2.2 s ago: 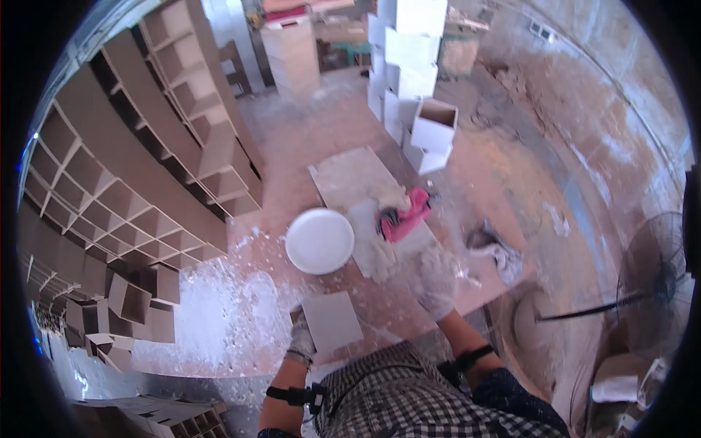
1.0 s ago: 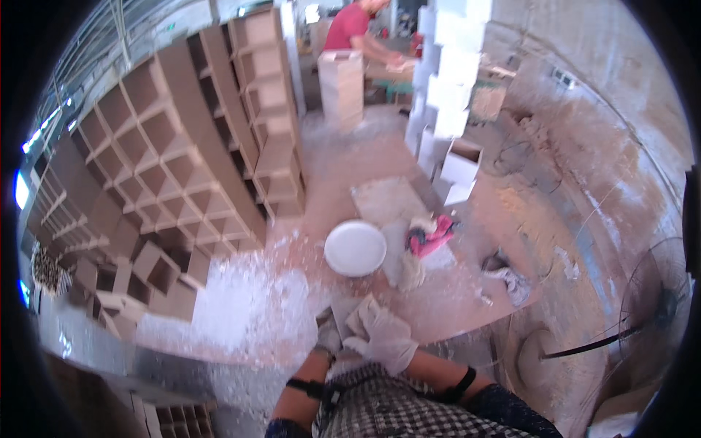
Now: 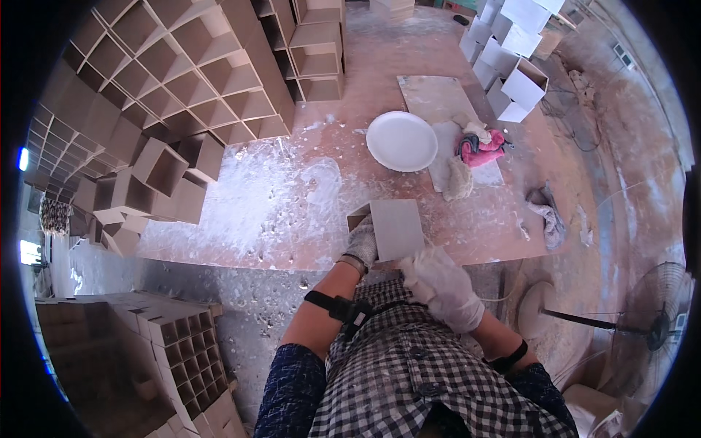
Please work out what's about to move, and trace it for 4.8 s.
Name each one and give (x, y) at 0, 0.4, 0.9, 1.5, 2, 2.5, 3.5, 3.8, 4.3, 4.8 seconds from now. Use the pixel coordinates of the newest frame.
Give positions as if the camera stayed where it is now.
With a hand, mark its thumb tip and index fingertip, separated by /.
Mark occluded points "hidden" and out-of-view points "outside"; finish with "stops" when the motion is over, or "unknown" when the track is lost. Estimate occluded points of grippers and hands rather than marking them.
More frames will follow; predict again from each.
white-coated open box: (389, 230) (391, 231) (392, 222) (387, 229) (388, 228) (374, 232) (380, 236) stops
cream wiping cloth: (417, 274) (419, 254) (398, 247) (418, 201) (432, 271) (408, 230) (414, 246) (412, 208) (400, 207) (402, 205)
left hand: (387, 223)/(385, 214) (387, 223)/(390, 217) (400, 239)/(399, 219) (398, 234)/(391, 222) (391, 229)/(387, 222) (383, 235)/(383, 224) (391, 243)/(387, 231) (387, 238)/(384, 227) (399, 243)/(397, 225) (396, 243)/(391, 224)
right hand: (418, 279)/(412, 255) (411, 270)/(409, 247) (396, 265)/(390, 240) (415, 219)/(416, 192) (426, 283)/(427, 263) (406, 246)/(405, 226) (405, 261)/(407, 241) (409, 226)/(406, 209) (397, 225)/(398, 207) (404, 223)/(401, 204)

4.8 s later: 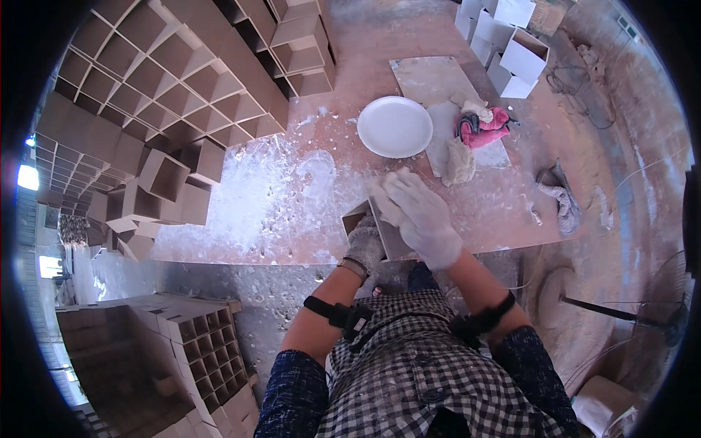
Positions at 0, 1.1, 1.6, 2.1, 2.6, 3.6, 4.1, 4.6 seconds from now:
cream wiping cloth: (389, 194) (383, 203) (398, 195) (427, 236) (412, 253) (401, 252) (383, 243) (388, 252)
left hand: (397, 233)/(391, 214) (395, 235)/(391, 218) (398, 219)/(401, 216) (395, 239)/(401, 224) (385, 225)/(383, 215) (384, 227)/(380, 216) (390, 239)/(387, 218) (389, 233)/(386, 219)
right hand: (393, 213)/(387, 193) (385, 228)/(377, 206) (400, 209)/(395, 188) (415, 260)/(418, 238) (405, 265)/(399, 249) (391, 269)/(391, 252) (378, 257)/(377, 235) (386, 271)/(377, 249)

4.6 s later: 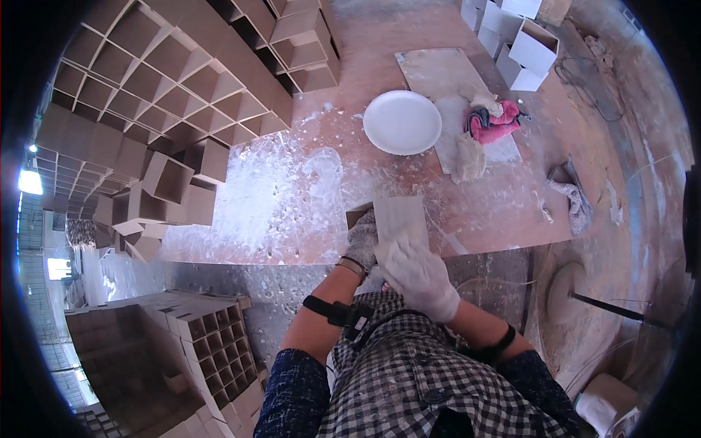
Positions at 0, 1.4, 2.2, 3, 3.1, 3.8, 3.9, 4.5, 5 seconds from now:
white-coated open box: (393, 222) (394, 218) (391, 210) (322, 194) (283, 192) (319, 167) (336, 141) (506, 16) (525, 42)
cream wiping cloth: (394, 254) (440, 259) (382, 211) (362, 231) (392, 250) (394, 245) (435, 242) (534, 210) (554, 205)
left hand: (396, 231)/(393, 217) (390, 221)/(385, 210) (394, 212)/(390, 200) (321, 177)/(331, 161) (279, 178)/(290, 157) (309, 151)/(325, 123) (341, 146)/(344, 120) (507, 25)/(494, 19) (526, 27)/(513, 26)
right hand: (392, 274)/(383, 251) (431, 278)/(430, 260) (378, 224)/(383, 201) (366, 257)/(347, 239) (381, 299)/(367, 281) (396, 274)/(377, 258) (435, 267)/(422, 250) (544, 218)/(541, 208) (561, 207)/(561, 198)

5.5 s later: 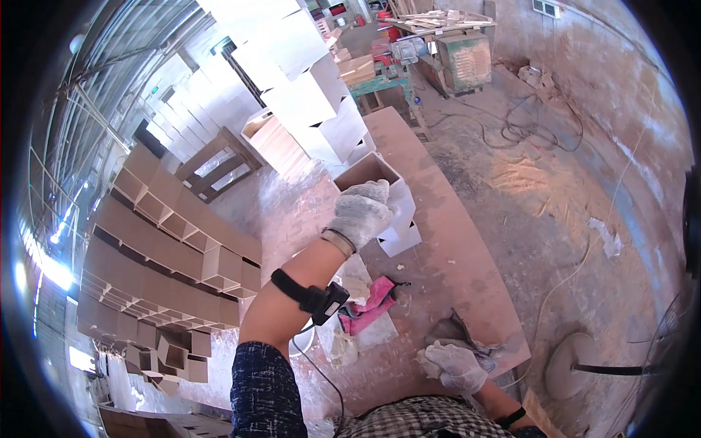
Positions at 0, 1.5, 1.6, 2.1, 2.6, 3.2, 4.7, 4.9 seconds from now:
brown MDF open box: (222, 268) (222, 268) (222, 268) (222, 268) (220, 265) (252, 367) (290, 393) (292, 394)
cream wiping cloth: (432, 360) (396, 331) (400, 328) (411, 327) stops
crumpled beige rag: (344, 348) (344, 348) (344, 348) (344, 348) (344, 348) (344, 348) (317, 372) (315, 371)
left hand: (388, 200)/(384, 195) (325, 375)/(324, 367) (311, 370)/(306, 362) (246, 311)/(234, 300) (242, 260)/(241, 263) (232, 375)/(243, 367) (283, 397)/(305, 387) (289, 399)/(305, 389)
right hand: (434, 367)/(425, 355) (395, 340)/(397, 339) (396, 342)/(399, 344) (398, 350)/(398, 355) (363, 375)/(363, 370) (357, 308)/(355, 301) (318, 378)/(313, 372) (312, 377)/(310, 371)

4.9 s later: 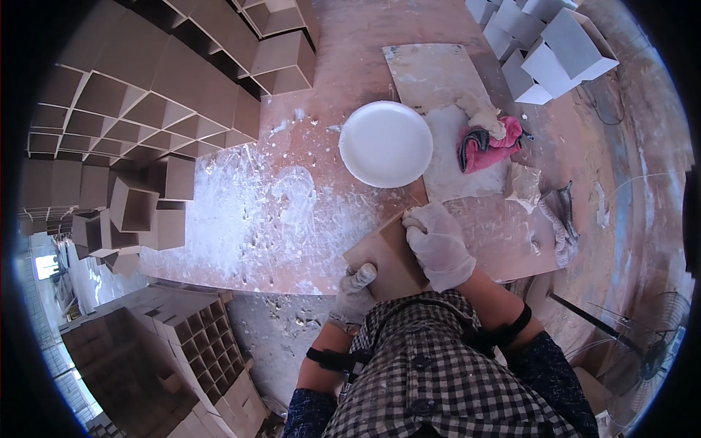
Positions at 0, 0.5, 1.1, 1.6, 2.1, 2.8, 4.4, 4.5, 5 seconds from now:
brown MDF open box: (386, 258) (387, 252) (381, 256) (380, 259) (351, 228) (349, 228) (340, 238) stops
crumpled beige rag: (413, 218) (397, 252) (391, 246) (403, 266) (411, 155) (426, 165) (379, 206) (374, 201) (365, 245)
left hand: (371, 268)/(382, 248) (365, 267)/(382, 244) (361, 266)/(376, 242) (357, 265)/(375, 238) (330, 237)/(342, 214) (329, 238)/(341, 218) stops
right hand: (414, 228)/(407, 219) (410, 274)/(396, 266) (407, 262)/(394, 251) (416, 276)/(403, 262) (412, 160)/(405, 151) (431, 176)/(422, 167) (388, 221)/(375, 214) (388, 213)/(376, 204) (376, 256)/(359, 252)

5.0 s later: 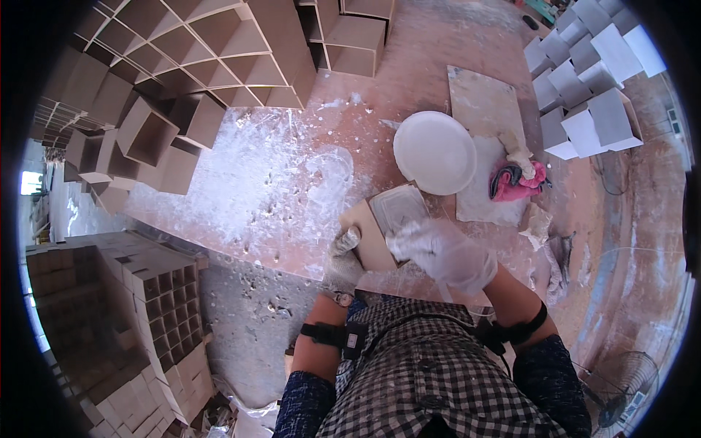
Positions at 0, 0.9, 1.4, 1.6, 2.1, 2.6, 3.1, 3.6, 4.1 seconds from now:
crumpled beige rag: (401, 241) (407, 240) (415, 189) (420, 190) (422, 238) (431, 221) (421, 234) (402, 239) (421, 204)
left hand: (353, 230)/(367, 214) (357, 227)/(370, 210) (361, 225)/(371, 208) (366, 225)/(375, 208) (367, 222)/(376, 208) (362, 226)/(373, 210) (356, 228)/(371, 210) unknown
right hand: (408, 254)/(393, 247) (417, 250)/(401, 239) (420, 202)/(407, 189) (427, 199)/(415, 189) (427, 246)/(414, 237) (436, 226)/(425, 222) (427, 247)/(425, 241) (406, 248)/(393, 244) (419, 205)/(419, 196)

